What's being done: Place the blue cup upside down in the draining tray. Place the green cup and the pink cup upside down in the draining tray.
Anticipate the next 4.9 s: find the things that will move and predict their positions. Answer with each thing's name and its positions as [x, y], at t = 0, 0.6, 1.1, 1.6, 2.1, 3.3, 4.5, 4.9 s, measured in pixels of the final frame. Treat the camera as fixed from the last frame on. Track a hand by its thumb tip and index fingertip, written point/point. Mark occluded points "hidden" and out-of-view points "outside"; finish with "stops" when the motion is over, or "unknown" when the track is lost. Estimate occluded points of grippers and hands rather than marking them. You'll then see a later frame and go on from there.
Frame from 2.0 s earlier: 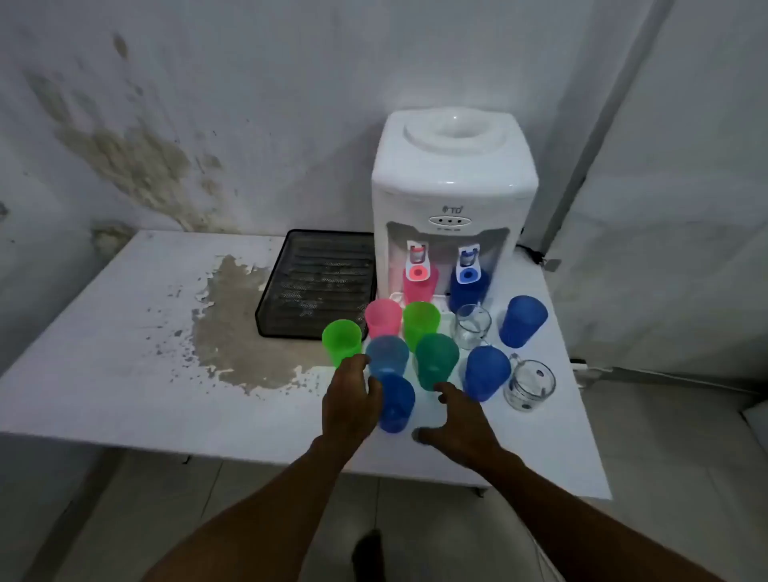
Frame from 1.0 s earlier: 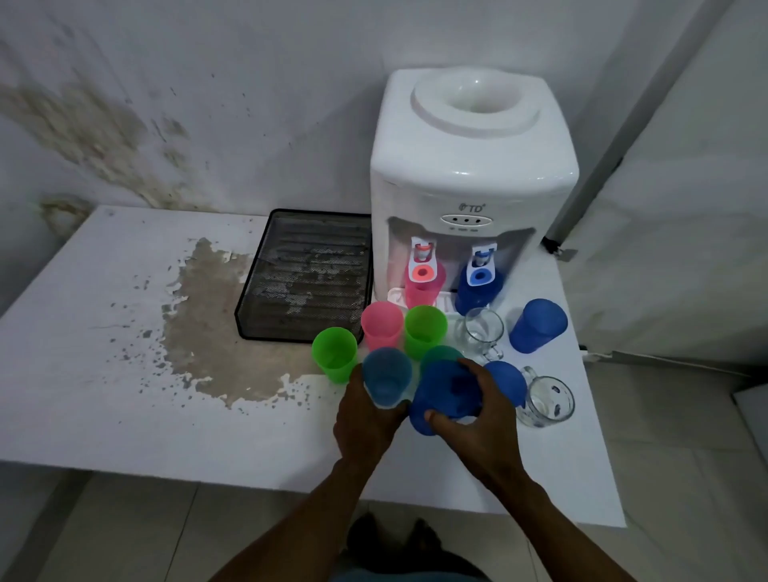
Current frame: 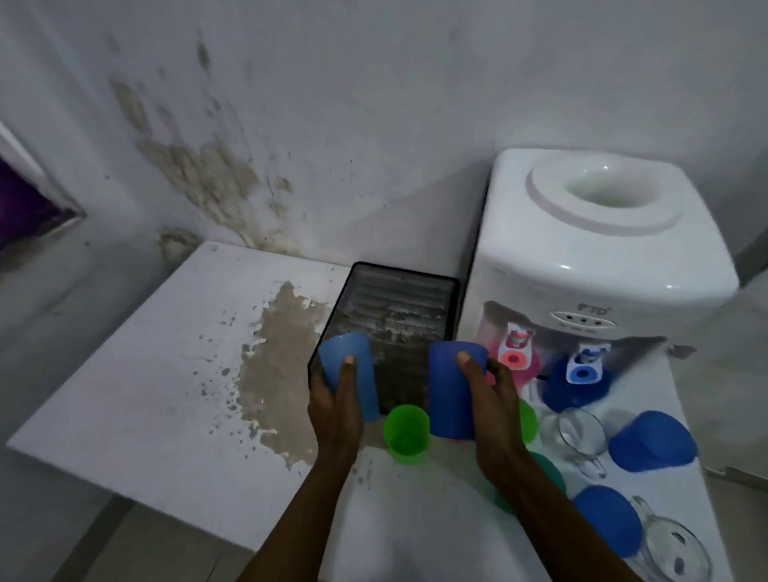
dark blue plastic cup: [456, 389] [388, 326] [393, 278] [394, 273] [393, 273] [398, 276] stops
light blue plastic cup: [352, 374] [352, 303] [366, 271] stops
green plastic cup: [407, 433] [407, 433] [407, 433] [407, 433] [407, 433] [407, 433] [401, 404] [379, 360]
pink plastic cup: [457, 407] [457, 407] [457, 407] [457, 407] [457, 407] [457, 407] [452, 406] [437, 354]
left hand: [350, 360]/[332, 357] [357, 298]/[337, 296] [370, 278]/[357, 255] [378, 281]/[363, 253] [376, 283]/[363, 254] [413, 386]/[399, 383] [402, 431]/[404, 379] [380, 342]/[371, 325]
right hand: [463, 359]/[468, 353] [389, 310]/[382, 319] [384, 282]/[406, 273] [391, 286]/[404, 257] [388, 291]/[398, 252] [440, 384]/[452, 353] [437, 418]/[469, 371] [412, 367]/[446, 320]

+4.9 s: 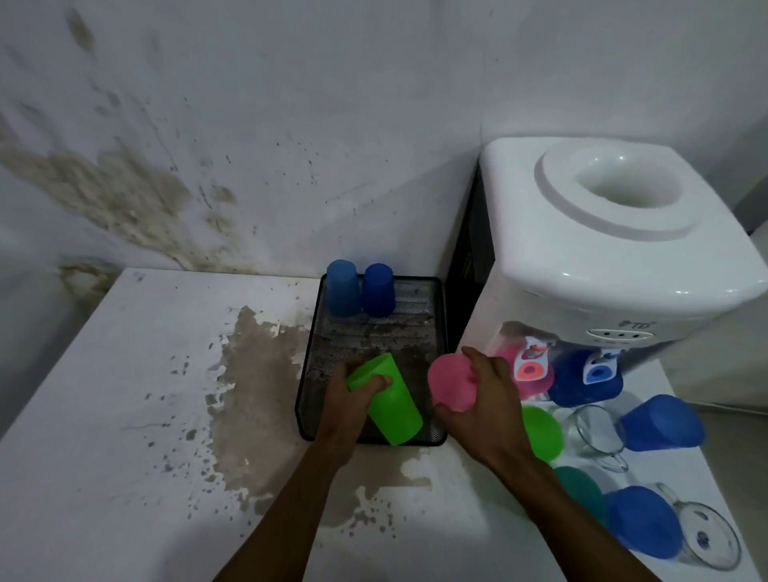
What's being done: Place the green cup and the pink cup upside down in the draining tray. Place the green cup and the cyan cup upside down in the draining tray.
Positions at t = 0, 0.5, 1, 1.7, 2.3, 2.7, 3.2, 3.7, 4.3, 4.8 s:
green plastic cup: [386, 398] [344, 362] [344, 324] [341, 318] [335, 320] stops
pink plastic cup: [452, 383] [408, 360] [391, 317] [377, 313] [383, 317] stops
green plastic cup: [539, 434] [539, 434] [539, 434] [539, 434] [539, 434] [539, 434] [539, 434] [534, 437] [422, 389] [379, 334]
teal plastic cup: [578, 493] [578, 493] [578, 493] [578, 493] [578, 493] [578, 493] [578, 493] [564, 498] [491, 448] [427, 377]
left hand: [388, 380]/[371, 360] [352, 341]/[355, 347] [356, 330]/[326, 308] [357, 326]/[328, 299] [352, 336]/[313, 290] [377, 375]/[357, 341] [518, 476]/[503, 410] [559, 476]/[526, 415] [447, 366]/[413, 355] [391, 321]/[370, 314]
right hand: [434, 408]/[461, 346] [399, 332]/[411, 339] [379, 329]/[410, 305] [371, 330]/[389, 287] [380, 352]/[405, 291] [422, 411]/[421, 385] [541, 500]/[577, 459] [550, 533]/[585, 474] [471, 456]/[504, 403] [424, 351]/[447, 353]

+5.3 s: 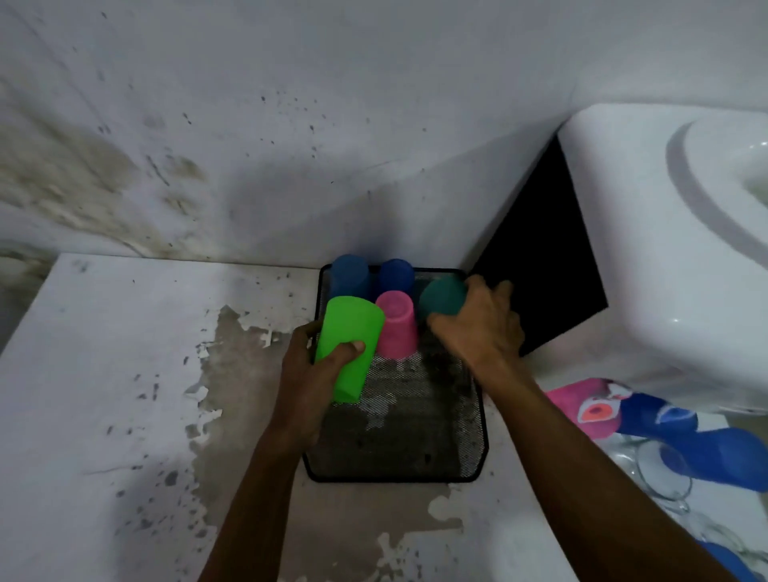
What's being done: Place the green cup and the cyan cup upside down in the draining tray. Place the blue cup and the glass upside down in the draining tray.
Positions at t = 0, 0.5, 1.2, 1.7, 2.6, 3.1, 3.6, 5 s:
green plastic cup: [348, 346] [332, 336] [349, 321] [405, 327] [453, 341] [444, 331] stops
teal plastic cup: [442, 300] [434, 283] [431, 277] [442, 282] stops
blue plastic cup: [730, 562] [730, 562] [730, 562] [730, 562] [730, 562] [730, 562] [730, 562] [677, 560]
left hand: [358, 342]/[335, 318] [342, 333]/[315, 303] [359, 337]/[318, 312] [426, 351]/[384, 276] [410, 340]/[394, 305] [406, 336]/[393, 305] [419, 361]/[399, 302] outside/[675, 537]
right hand: [429, 316]/[466, 284] [428, 295]/[448, 267] [433, 301]/[442, 248] [398, 376]/[411, 281] [430, 358]/[466, 321] [430, 351]/[460, 315] [419, 400]/[459, 351] outside/[732, 547]

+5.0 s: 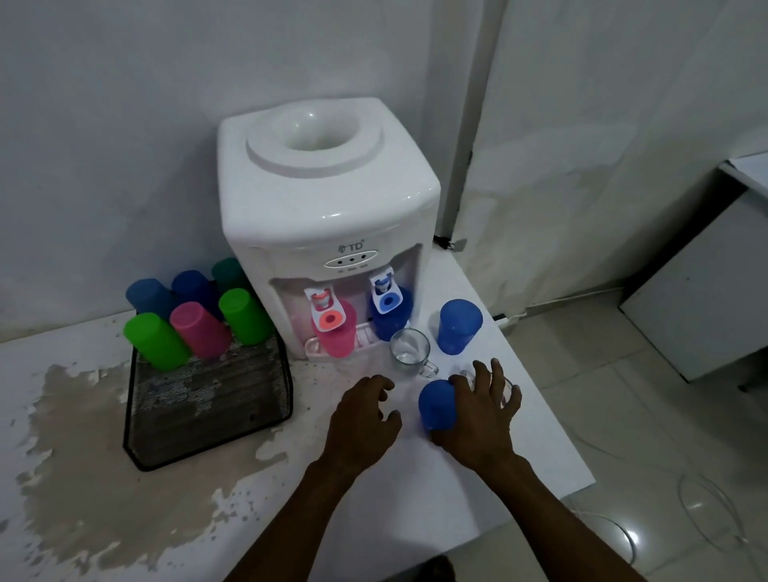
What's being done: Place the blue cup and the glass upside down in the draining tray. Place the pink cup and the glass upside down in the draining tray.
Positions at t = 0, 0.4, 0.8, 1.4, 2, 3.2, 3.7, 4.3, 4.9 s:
blue plastic cup: [438, 406] [405, 400] [384, 408] [276, 423] [144, 383] [155, 375] [158, 375] [155, 381] [155, 381]
printed glass mug: [505, 391] [505, 391] [486, 393] [372, 419] [229, 390] [203, 360] stops
left hand: [403, 409]/[391, 377] [423, 436]/[402, 381] [402, 445]/[382, 391] [298, 421]/[262, 397] [156, 390]/[113, 386] [167, 389]/[142, 362] [171, 392]/[138, 357] [211, 370]/[188, 356] [357, 357]/[312, 331]
right hand: [422, 428]/[448, 374] [399, 393]/[425, 369] [457, 407]/[503, 380] [354, 441]/[377, 407] [209, 363]/[224, 376] [171, 346]/[213, 344] [173, 382]/[202, 343] [274, 398]/[283, 381] [383, 379]/[423, 337]

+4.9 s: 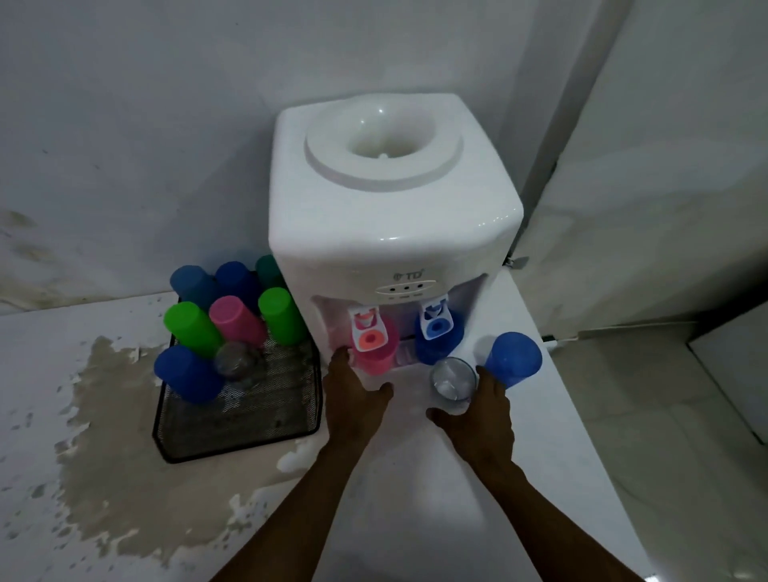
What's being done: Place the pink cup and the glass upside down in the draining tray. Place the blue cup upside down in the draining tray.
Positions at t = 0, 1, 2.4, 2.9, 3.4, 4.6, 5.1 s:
pink plastic cup: [374, 347] [303, 398] [281, 349] stops
clear glass mug: [454, 383] [396, 411] [339, 414] [283, 418] [285, 400] stops
blue plastic cup: [511, 359] [511, 359] [511, 359] [511, 359] [511, 359] [512, 358] [458, 396]
left hand: [395, 383]/[350, 347] [321, 400]/[282, 380] [302, 386]/[286, 355] [299, 444]/[283, 395] [294, 421]/[279, 388] [402, 398]/[383, 380] [435, 427]/[415, 364]
right hand: [421, 414]/[470, 371] [368, 436]/[401, 394] [318, 419]/[352, 399] [297, 390]/[300, 428] [364, 417]/[366, 439] [478, 371]/[552, 338] [454, 398]/[481, 365]

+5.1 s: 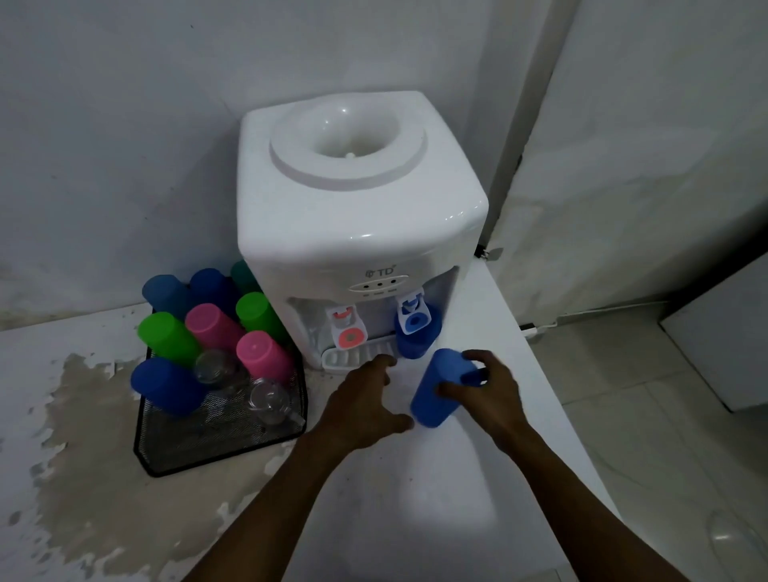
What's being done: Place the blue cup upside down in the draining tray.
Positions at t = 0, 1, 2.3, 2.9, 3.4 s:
blue plastic cup: [440, 388] [313, 437] [109, 445] [134, 427] [143, 422]
dark blue plastic cup: [418, 330] [421, 326] [195, 416] [209, 420] [213, 415]
left hand: [417, 419]/[395, 359] [342, 458]/[318, 403] [136, 458]/[93, 447] [171, 448]/[140, 406] [172, 446]/[142, 402]
right hand: [434, 389]/[460, 355] [391, 338]/[434, 317] [161, 444]/[189, 398] [209, 436]/[203, 385] [208, 439]/[201, 377]

